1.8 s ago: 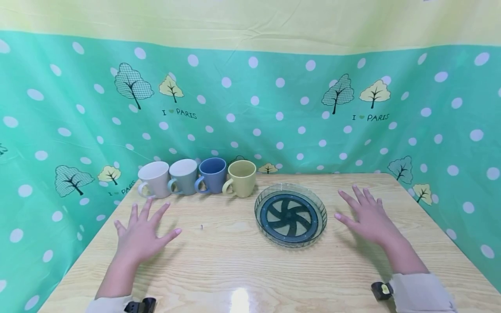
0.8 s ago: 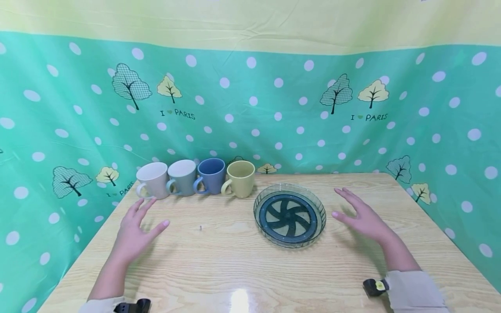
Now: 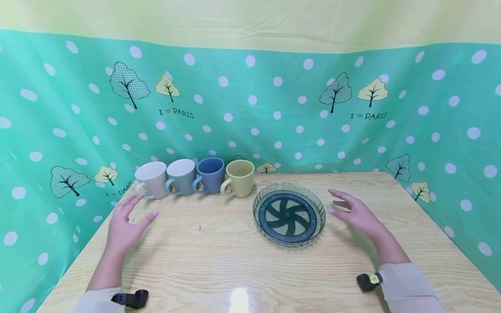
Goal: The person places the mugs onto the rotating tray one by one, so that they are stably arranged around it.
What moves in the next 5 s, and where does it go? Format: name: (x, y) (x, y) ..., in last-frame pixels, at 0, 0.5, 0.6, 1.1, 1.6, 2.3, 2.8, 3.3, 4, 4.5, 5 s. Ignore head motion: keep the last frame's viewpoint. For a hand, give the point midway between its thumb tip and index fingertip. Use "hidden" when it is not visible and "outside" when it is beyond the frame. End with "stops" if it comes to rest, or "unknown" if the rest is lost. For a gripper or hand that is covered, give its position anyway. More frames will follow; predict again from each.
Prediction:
white mug: (152, 179) (152, 179) (152, 179) (152, 179) (152, 179) (152, 179) (152, 179) (152, 180) (151, 182) (148, 183) (144, 187)
left hand: (142, 203) (134, 201) (134, 200) (131, 198) (132, 196) (135, 191) (136, 190) (138, 192) (136, 194) (132, 196) (126, 199)
right hand: (329, 201) (326, 201) (324, 201) (323, 204) (321, 206) stops

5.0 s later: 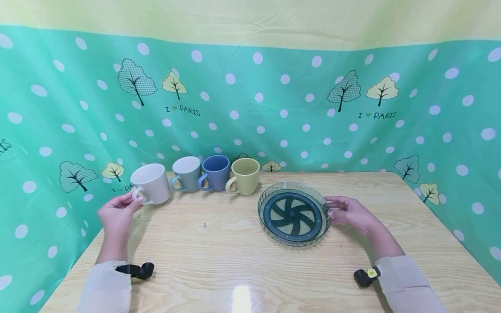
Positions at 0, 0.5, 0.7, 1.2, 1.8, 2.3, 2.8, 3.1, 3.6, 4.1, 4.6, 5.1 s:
white mug: (150, 183) (148, 186) (147, 185) (148, 183) (153, 183) (159, 182) (168, 181) (177, 181) (189, 182) (199, 185) (208, 186) (216, 186)
left hand: (132, 195) (129, 198) (128, 199) (126, 197) (129, 196) (134, 195) (142, 196) (150, 195) (162, 196) (171, 197) (181, 197) (190, 196)

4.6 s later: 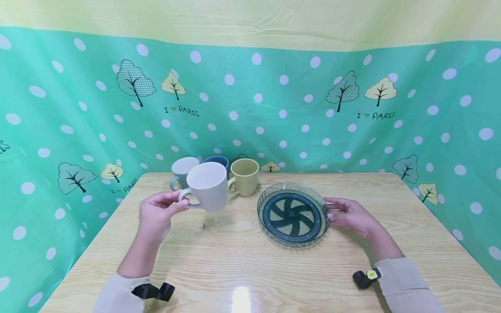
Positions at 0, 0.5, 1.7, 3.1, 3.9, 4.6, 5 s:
white mug: (207, 186) (216, 187) (233, 184) (260, 185) (270, 183) (278, 180) (282, 179)
left hand: (181, 197) (189, 197) (206, 192) (234, 192) (245, 187) (253, 183) (258, 181)

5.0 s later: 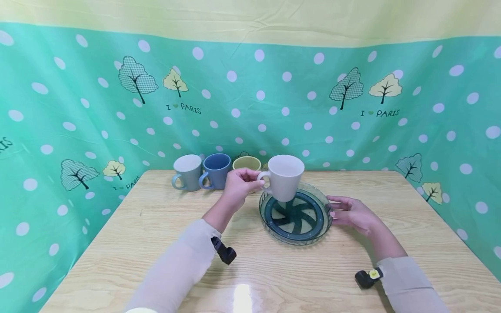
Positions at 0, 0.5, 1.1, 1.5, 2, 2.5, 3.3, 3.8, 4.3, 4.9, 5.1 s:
white mug: (284, 177) (290, 177) (297, 177) (302, 178) (306, 182) (308, 185) stops
left hand: (260, 180) (268, 179) (275, 177) (280, 178) (284, 181) (285, 181) (282, 178) (281, 179) (280, 183) (280, 188) (279, 189)
right hand: (329, 207) (328, 207) (328, 207) (329, 208) (328, 207) (328, 207) (328, 207) (328, 206) (327, 202) (325, 197) (324, 197)

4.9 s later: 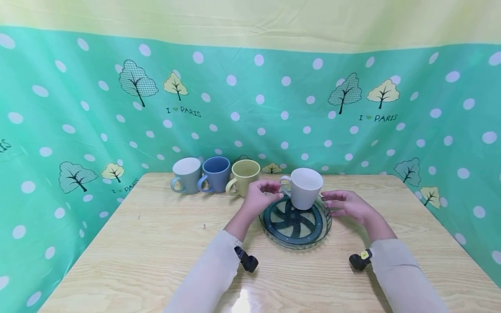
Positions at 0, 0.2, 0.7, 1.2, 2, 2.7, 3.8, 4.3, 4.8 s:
left hand: (279, 191) (278, 192) (272, 195) (261, 199) (247, 198) (223, 198) (192, 190) (177, 186) (171, 186)
right hand: (324, 200) (322, 200) (322, 202) (324, 205) (325, 208) stops

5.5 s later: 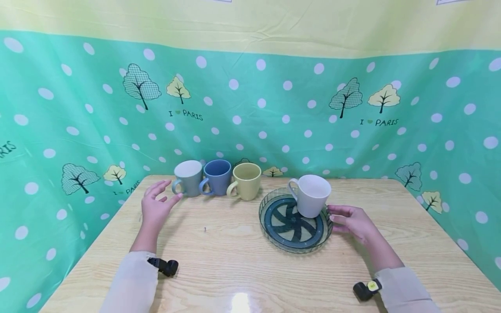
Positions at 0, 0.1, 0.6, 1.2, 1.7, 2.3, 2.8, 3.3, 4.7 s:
grey-green mug: (189, 178) (189, 178) (189, 178) (189, 178) (189, 178) (185, 182) (183, 183) (182, 186) (189, 193)
left hand: (170, 187) (170, 187) (172, 188) (172, 186) (172, 187) (167, 190) (165, 192) (161, 195) (162, 202)

